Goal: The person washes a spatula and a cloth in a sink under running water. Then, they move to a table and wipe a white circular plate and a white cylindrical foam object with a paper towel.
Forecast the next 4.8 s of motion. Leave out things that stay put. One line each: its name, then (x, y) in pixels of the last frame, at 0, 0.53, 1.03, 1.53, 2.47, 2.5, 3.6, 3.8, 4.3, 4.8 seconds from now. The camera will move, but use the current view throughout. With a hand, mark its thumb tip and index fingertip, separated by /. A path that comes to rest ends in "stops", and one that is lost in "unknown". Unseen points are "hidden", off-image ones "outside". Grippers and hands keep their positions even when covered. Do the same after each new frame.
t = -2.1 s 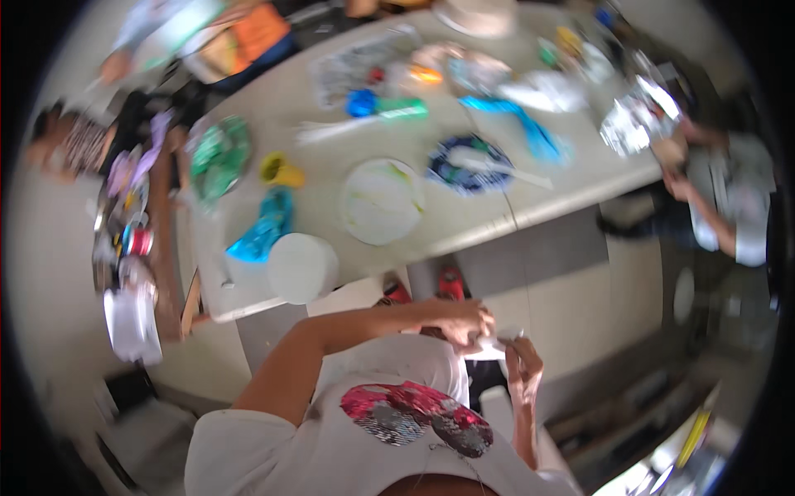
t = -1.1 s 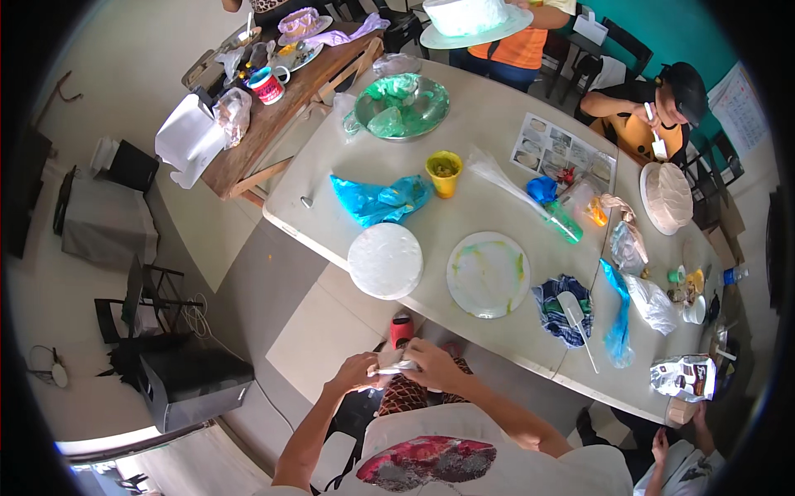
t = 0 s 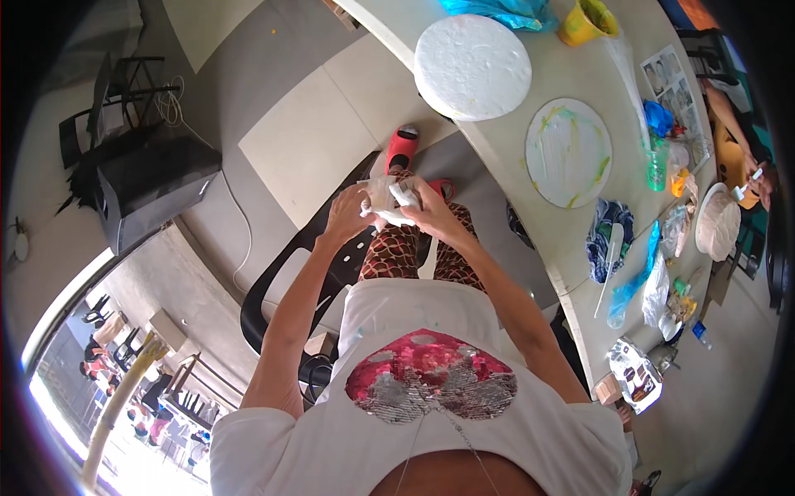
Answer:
small crumpled white paper towel: (396, 208) (413, 214) (435, 219) (440, 214) (543, 207) (548, 209) (654, 115) (644, 112) (654, 126) (661, 175)
pinkish plastic tissue packet: (380, 193) (405, 195) (406, 189) (404, 191) (372, 219) (372, 217) hidden hidden hidden hidden
left hand: (372, 215)/(366, 204) (395, 212)/(392, 198) (395, 205)/(393, 187) (395, 214)/(406, 181) (375, 231)/(372, 207) (374, 234)/(373, 207) (650, 119)/(654, 116) (638, 116)/(643, 111) (649, 133)/(654, 131) (653, 173)/(662, 178)
right hand: (400, 208)/(399, 188) (427, 224)/(428, 213) (457, 226)/(454, 215) (464, 228)/(463, 214) (553, 219)/(540, 209) (555, 222)/(545, 211) (646, 214)/(645, 204) (640, 208)/(639, 199) (645, 207)/(646, 195) (645, 216)/(646, 203)

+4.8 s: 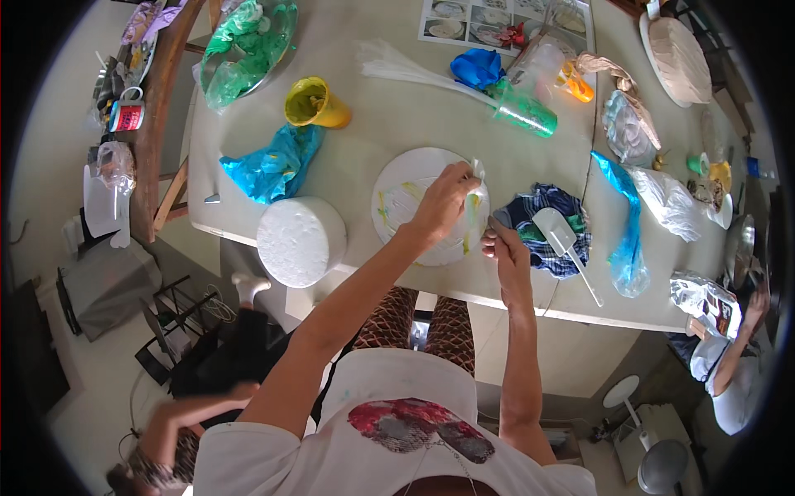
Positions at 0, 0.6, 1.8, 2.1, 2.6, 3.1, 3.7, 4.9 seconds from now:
small crumpled white paper towel: (475, 177) (422, 221) (474, 270) (384, 253) (356, 233) (388, 221) (392, 264) (439, 241)
left hand: (460, 191)/(476, 182) (406, 227)/(421, 209) (459, 276)/(472, 276) (385, 260)/(386, 249) (348, 243)/(352, 227) (379, 225)/(377, 215) (383, 265)/(365, 259) (370, 275)/(369, 268)
right hand: (497, 238)/(489, 223) (504, 246)/(493, 229) (542, 283)/(535, 268) (500, 252)/(494, 236) (486, 217)/(482, 203) (522, 242)/(522, 226) (420, 283)/(421, 271) (450, 248)/(443, 242)

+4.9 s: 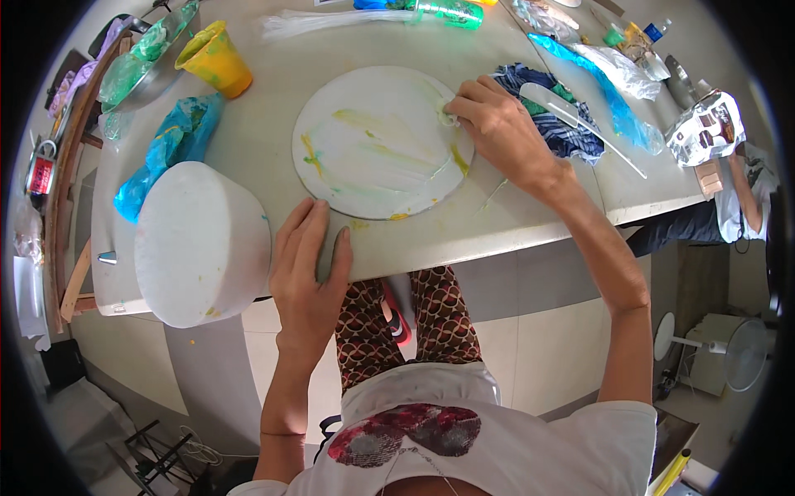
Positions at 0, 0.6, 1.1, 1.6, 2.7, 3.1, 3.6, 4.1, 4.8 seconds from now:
white round cake board: (383, 143) (383, 143) (383, 143) (383, 143) (383, 143) (389, 133) (383, 125) (380, 118) (387, 116)
small crumpled white paper towel: (447, 114) (415, 90) (343, 177) (306, 203) (470, 134) (480, 136) (521, 173) (433, 290) (525, 357)
left hand: (334, 234)/(324, 202) (323, 256)/(322, 234) (317, 278)/(313, 257) (313, 285)/(303, 264) (281, 265)/(289, 223) (339, 236)/(343, 208) (372, 250)/(373, 212) (358, 243)/(361, 205) (379, 231)/(375, 201)
right hand: (472, 120)/(455, 113) (431, 94)/(418, 84) (362, 187)/(352, 183) (324, 205)/(313, 200) (483, 137)/(473, 123) (490, 142)/(483, 126) (536, 189)/(528, 171) (462, 284)/(447, 281) (539, 358)/(532, 351)

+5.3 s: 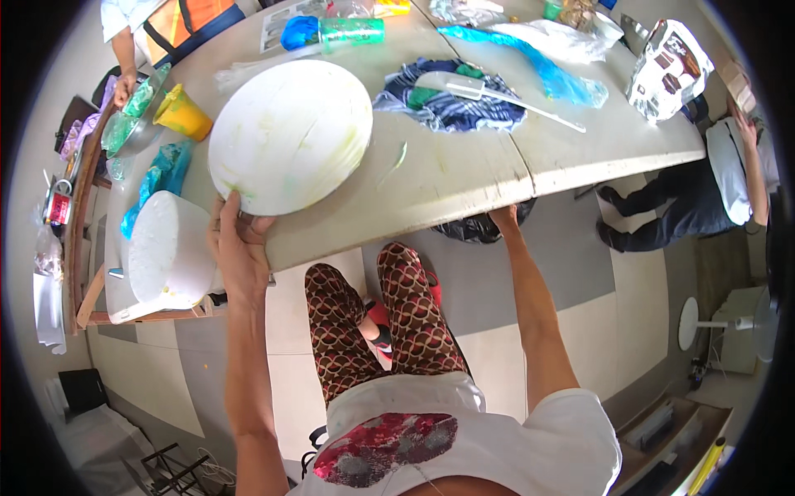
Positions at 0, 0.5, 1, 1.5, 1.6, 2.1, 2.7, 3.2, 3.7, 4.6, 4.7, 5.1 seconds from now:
white round cake board: (291, 138) (286, 162) (298, 171) stops
pinkish plastic tissue packet: hidden hidden hidden hidden hidden hidden (303, 467) (303, 467) (298, 446) (288, 385) (312, 377) (374, 349)
white paper towel sheet: hidden hidden hidden hidden hidden hidden hidden hidden hidden (321, 316) (341, 309) (385, 304)
left hand: (232, 194)/(239, 178) (171, 249)/(184, 224) (172, 334)/(191, 295) (210, 282)/(215, 250) (231, 269)/(232, 236) (237, 260)/(245, 230) (207, 331)/(208, 304) (345, 449)/(344, 446) (362, 450)/(357, 442) (301, 358)/(287, 347) (318, 354)/(303, 341) (358, 344)/(350, 331)
right hand: (486, 199)/(491, 187) (439, 330)/(417, 298) (212, 394)/(176, 374) (315, 336)/(297, 310) (365, 325)/(339, 299) (449, 258)/(424, 210) (279, 400)/(261, 397) (287, 396)/(272, 395) (305, 394)/(302, 392) (316, 343)/(314, 311) (330, 328)/(334, 305) (389, 303)/(402, 297)

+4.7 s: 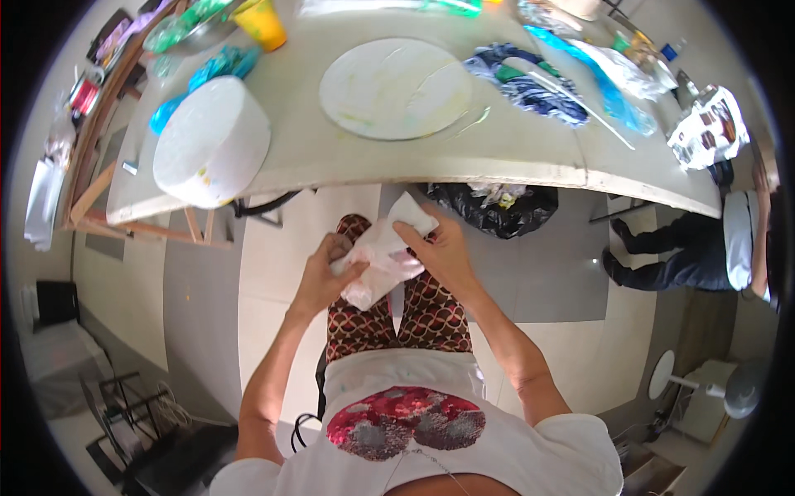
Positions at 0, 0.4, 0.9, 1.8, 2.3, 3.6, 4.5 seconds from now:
pinkish plastic tissue packet: (373, 273) (419, 273) (427, 272) (400, 291) (393, 281) (380, 286) (380, 286)
white paper towel sheet: (409, 219) (459, 224) (449, 240) (426, 260) (428, 212) (400, 73) (397, 72)
left hand: (363, 265)/(349, 247) (400, 270)/(396, 254) (425, 278)/(423, 253) (404, 279)/(400, 267) (391, 283)/(386, 264) (380, 28)/(375, 34) (263, 69)/(293, 81)
right hand: (396, 232)/(402, 214) (464, 223)/(475, 223) (461, 245)/(458, 235) (447, 259)/(443, 244) (475, 216)/(474, 206) (418, 81)/(416, 52) (396, 78)/(390, 65)

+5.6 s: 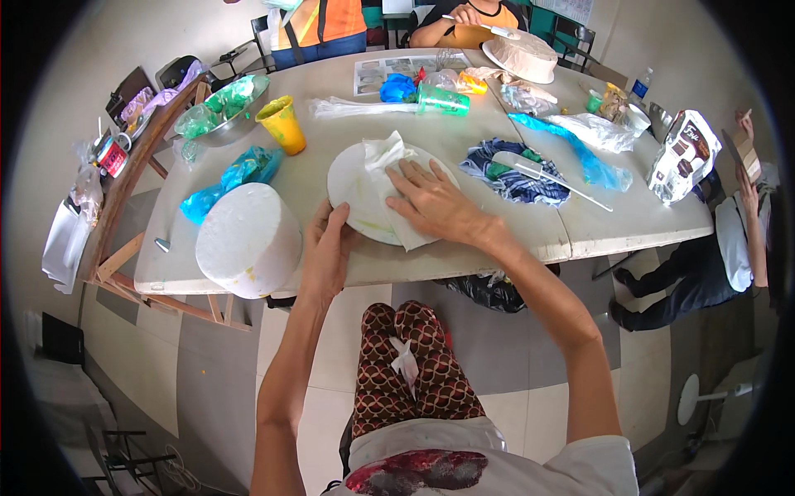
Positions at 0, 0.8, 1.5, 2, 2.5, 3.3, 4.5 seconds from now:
white round cake board: (393, 192) (388, 179) (383, 181) (377, 171) (373, 169) (384, 168) (374, 163)
white paper towel sheet: (400, 184) (354, 128) (397, 145) (417, 166) (377, 215) (351, 236) (430, 160)
left hand: (345, 204)/(352, 191) (342, 212)/(346, 194) (344, 221)/(346, 202) (342, 227)/(341, 205) (335, 236)/(335, 214) (331, 238)/(330, 213) (324, 246)/(323, 223)
right hand: (394, 203)/(395, 169) (352, 167)/(354, 128) (398, 154)/(410, 129) (431, 182)/(432, 154) (372, 217)/(380, 185) (340, 222)/(324, 189) (442, 162)/(434, 137)

